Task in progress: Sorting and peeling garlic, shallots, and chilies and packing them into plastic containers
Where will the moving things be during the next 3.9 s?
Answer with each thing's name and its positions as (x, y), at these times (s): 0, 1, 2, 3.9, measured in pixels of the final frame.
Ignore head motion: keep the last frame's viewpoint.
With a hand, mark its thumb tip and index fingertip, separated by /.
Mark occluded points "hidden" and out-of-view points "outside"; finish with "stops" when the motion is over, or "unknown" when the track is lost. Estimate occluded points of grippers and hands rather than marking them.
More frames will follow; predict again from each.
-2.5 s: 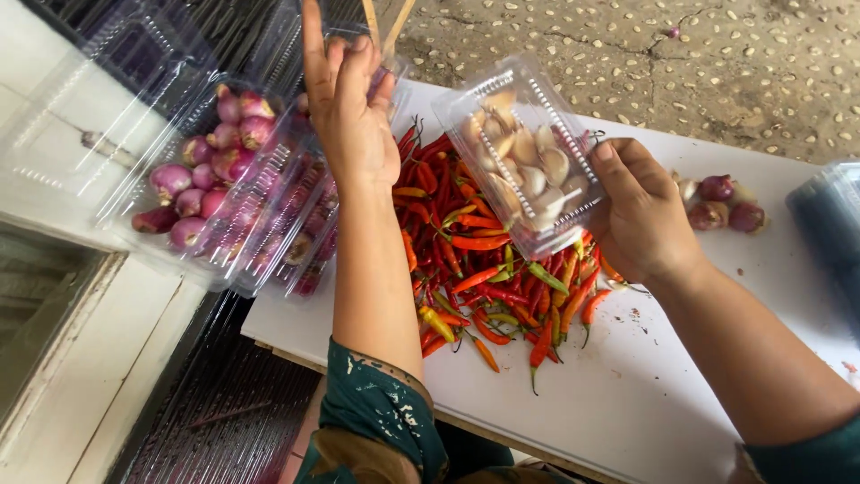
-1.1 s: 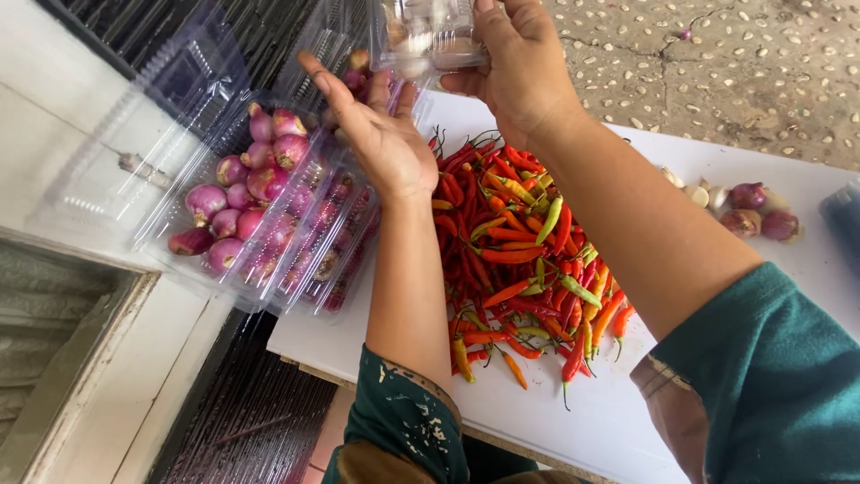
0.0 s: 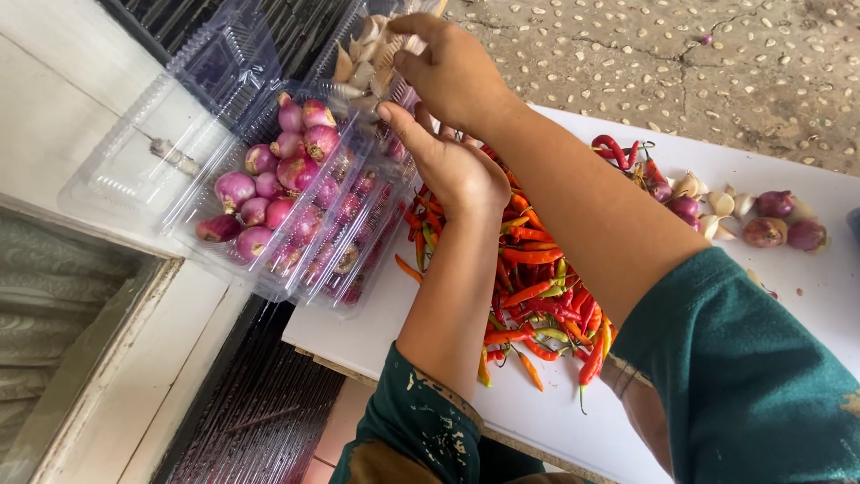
left hand: (382, 117)/(433, 70) (434, 94)/(410, 72) outside/(849, 220) (836, 376)/(833, 321)
right hand: (400, 55)/(390, 29) (465, 84)/(459, 85) outside outside

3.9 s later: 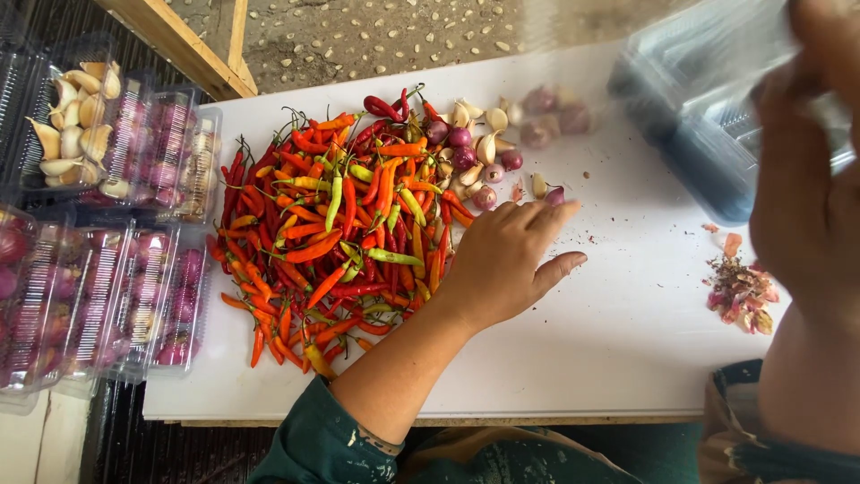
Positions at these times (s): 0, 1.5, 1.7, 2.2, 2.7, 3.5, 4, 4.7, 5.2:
clear plastic clamshell container: (632, 67) (551, 311) (545, 319) (534, 318) (516, 322) (516, 334) (505, 353) (516, 367) (516, 367)
left hand: (583, 255)/(573, 204) (479, 313)/(423, 245) (477, 309)/(440, 255) (467, 335)/(459, 305) (462, 374)/(457, 348) (458, 390)/(459, 371) (444, 377)/(451, 367) (445, 379)/(450, 373) (434, 320)/(430, 308)
right hand: (765, 119)/(770, 55) (608, 278)/(589, 287) (604, 277)/(587, 285) (590, 281)/(577, 282) (576, 276)/(568, 276) (570, 278)/(559, 275) (558, 293)/(547, 289) (538, 275)/(533, 278) (483, 232)/(494, 226)

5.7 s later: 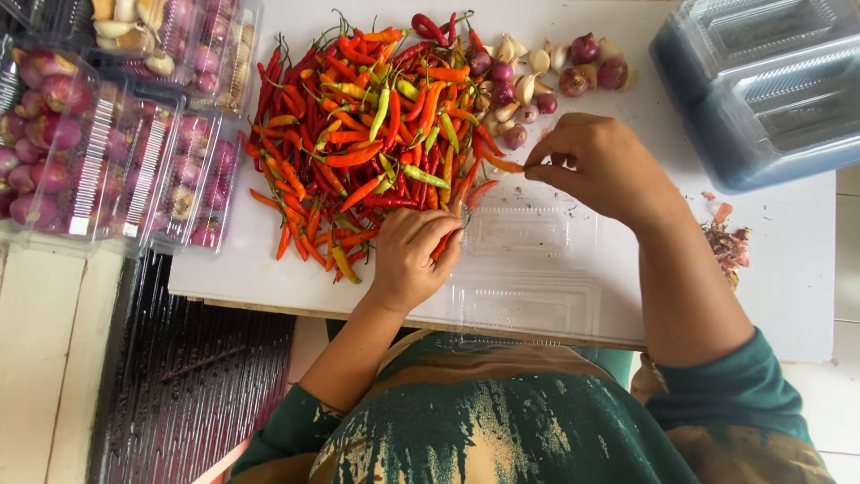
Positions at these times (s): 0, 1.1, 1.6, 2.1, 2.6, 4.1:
curved orange chili: (503, 163) (512, 224) stops
curved red-orange chili: (480, 191) (480, 191) (480, 191) (480, 191) (519, 178) (503, 241)
left hand: (457, 229)/(462, 221) (474, 239)/(467, 223) stops
right hand: (527, 172)/(526, 164) (533, 207)/(533, 211) (515, 205)/(521, 201) (485, 227)/(500, 197) (532, 171)/(547, 176) (520, 238)/(517, 229)

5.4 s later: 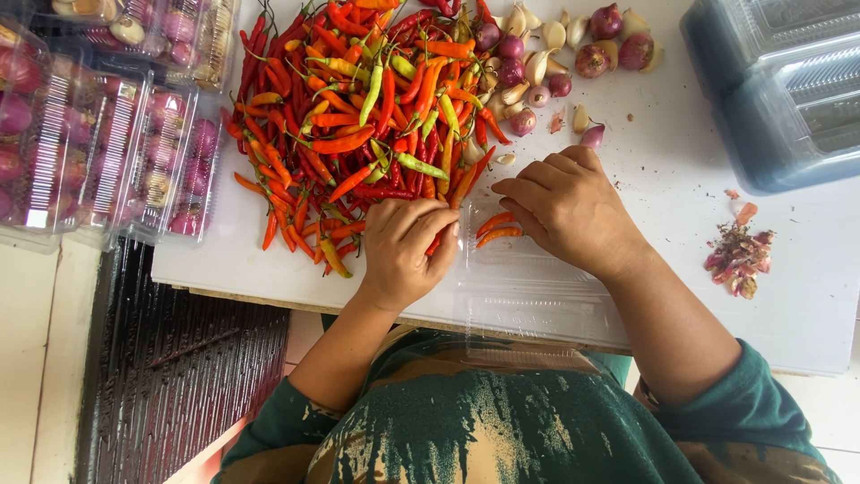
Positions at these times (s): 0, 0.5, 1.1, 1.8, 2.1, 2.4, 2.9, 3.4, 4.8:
yellow-orange chili: (462, 187) (477, 182) (500, 174) (508, 241) (503, 247) stops
long red chili: (481, 165) (481, 165) (481, 165) (481, 165) (481, 165) (481, 165) (481, 165) (480, 180) (562, 152)
left hand: (454, 224)/(460, 212) (463, 182)/(473, 175) (490, 161)/(507, 137) (480, 247)/(483, 235) (469, 248)/(476, 230) (471, 248)/(476, 234) (472, 247)/(466, 245) (478, 249)/(477, 239) (471, 252)/(475, 240)
right hand: (507, 196)/(506, 190) (503, 212)/(502, 202) (504, 204)/(508, 190) (506, 239)/(512, 234) (507, 248)/(521, 240) (493, 246)/(509, 241) (478, 238)/(475, 152) (484, 237)/(483, 160) (538, 166)/(549, 187)

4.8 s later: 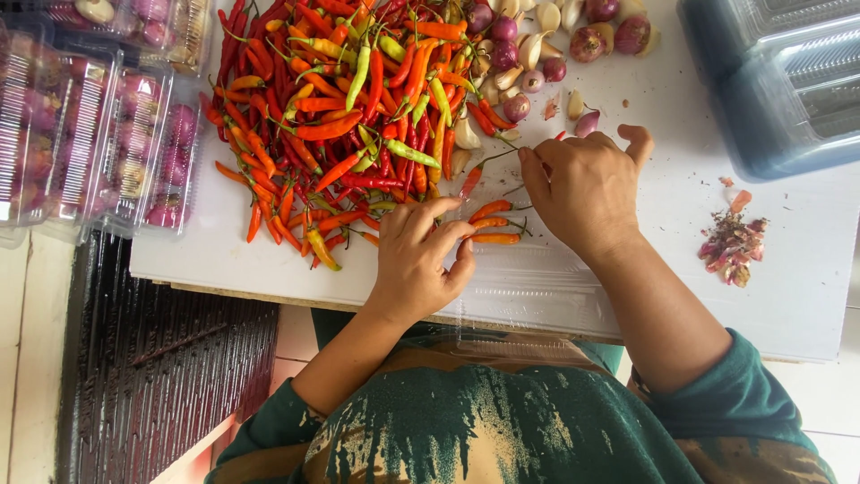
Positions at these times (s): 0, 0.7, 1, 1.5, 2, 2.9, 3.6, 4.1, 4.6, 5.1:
long red chili: (558, 138) (486, 240) (494, 246) (504, 247) stops
short orange-red chili: (472, 180) (472, 180) (472, 180) (472, 180) (471, 180) (487, 215) stops
tapered red chili with green stem: (481, 120) (481, 120) (481, 120) (481, 120) (481, 120) (481, 120) (481, 120) (481, 120) (486, 141) (494, 147)
left hand: (464, 242)/(469, 230) (458, 240)/(469, 205) (456, 241)/(469, 218) (463, 243)/(469, 229) (459, 243)/(467, 232) (467, 239)/(470, 230) (461, 242)/(477, 218) stops
right hand: (532, 153)/(544, 175) (506, 251)/(490, 246) (517, 255)/(505, 255) (513, 162)/(509, 163) (515, 165)/(518, 159) (527, 211)/(536, 202) (478, 206)/(482, 138) (491, 194)/(506, 152) (493, 193)/(506, 158) (518, 158)/(527, 153)

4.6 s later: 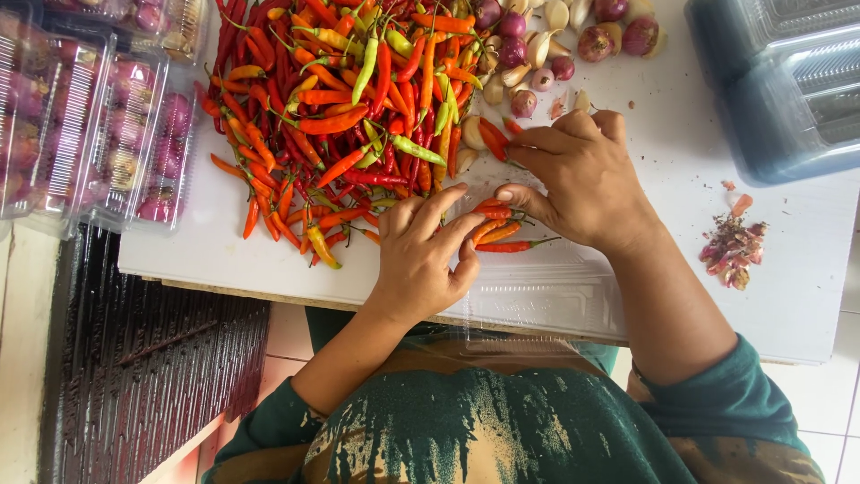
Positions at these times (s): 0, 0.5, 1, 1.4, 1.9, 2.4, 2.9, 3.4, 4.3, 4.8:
small red chili: (513, 128) (521, 136) (523, 135) (498, 234) stops
slim red-orange chili: hidden (515, 141) (515, 141) (515, 141) (520, 130) (530, 147) (539, 169) (548, 196) (550, 211) (547, 208)
tapered red chili with green stem: (493, 140) (501, 146) (501, 146) (501, 146) (501, 146) (548, 154) (539, 148) stops
right hand: (501, 193)/(513, 158) (524, 158)/(533, 153) (539, 157)/(547, 154) (547, 229)/(549, 223) (527, 150)/(516, 140) (523, 164)/(529, 149) (549, 126)/(555, 110) (554, 201)/(561, 194) (560, 206)/(566, 193) (561, 226)/(563, 210)

